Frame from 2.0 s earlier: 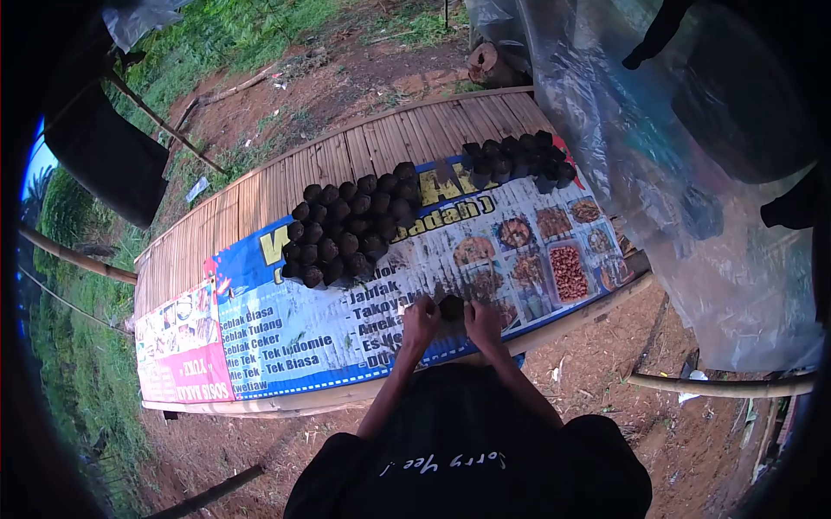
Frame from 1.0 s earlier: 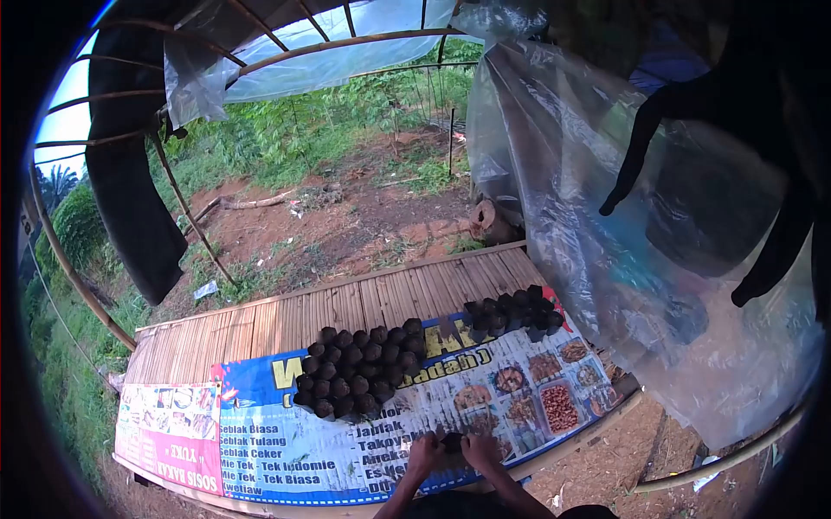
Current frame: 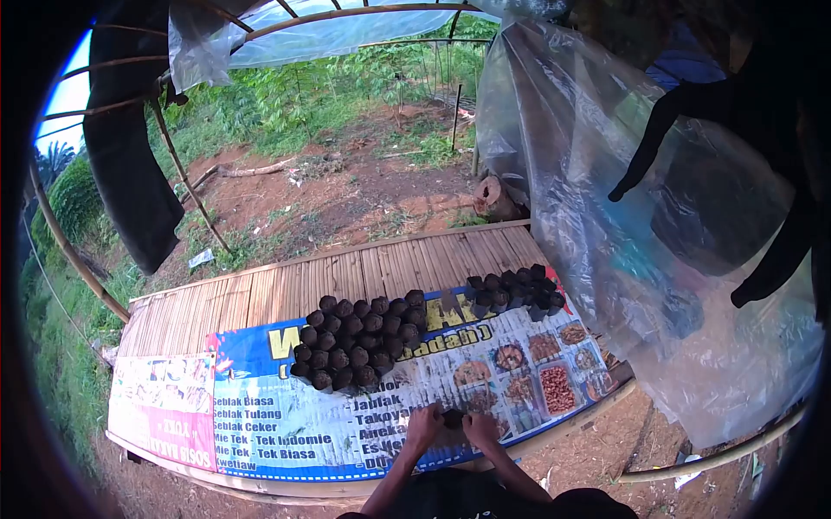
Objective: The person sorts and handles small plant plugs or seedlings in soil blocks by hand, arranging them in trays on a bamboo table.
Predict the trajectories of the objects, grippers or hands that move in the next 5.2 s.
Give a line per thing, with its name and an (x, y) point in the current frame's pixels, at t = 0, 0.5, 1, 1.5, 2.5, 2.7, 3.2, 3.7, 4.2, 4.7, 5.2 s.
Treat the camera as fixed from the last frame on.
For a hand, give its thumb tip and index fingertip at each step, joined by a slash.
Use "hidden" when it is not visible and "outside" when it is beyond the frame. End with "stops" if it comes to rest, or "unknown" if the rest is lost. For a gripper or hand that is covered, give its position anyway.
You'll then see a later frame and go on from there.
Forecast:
right hand: (464, 419)/(470, 423) (459, 406)/(464, 410) (454, 420)/(465, 422) (454, 417)/(461, 419) (445, 400)/(453, 400) (447, 402)/(455, 403) (449, 412)/(457, 415) (457, 411)/(463, 414) (457, 404)/(462, 407) (450, 402)/(459, 404) (450, 415)/(457, 417)

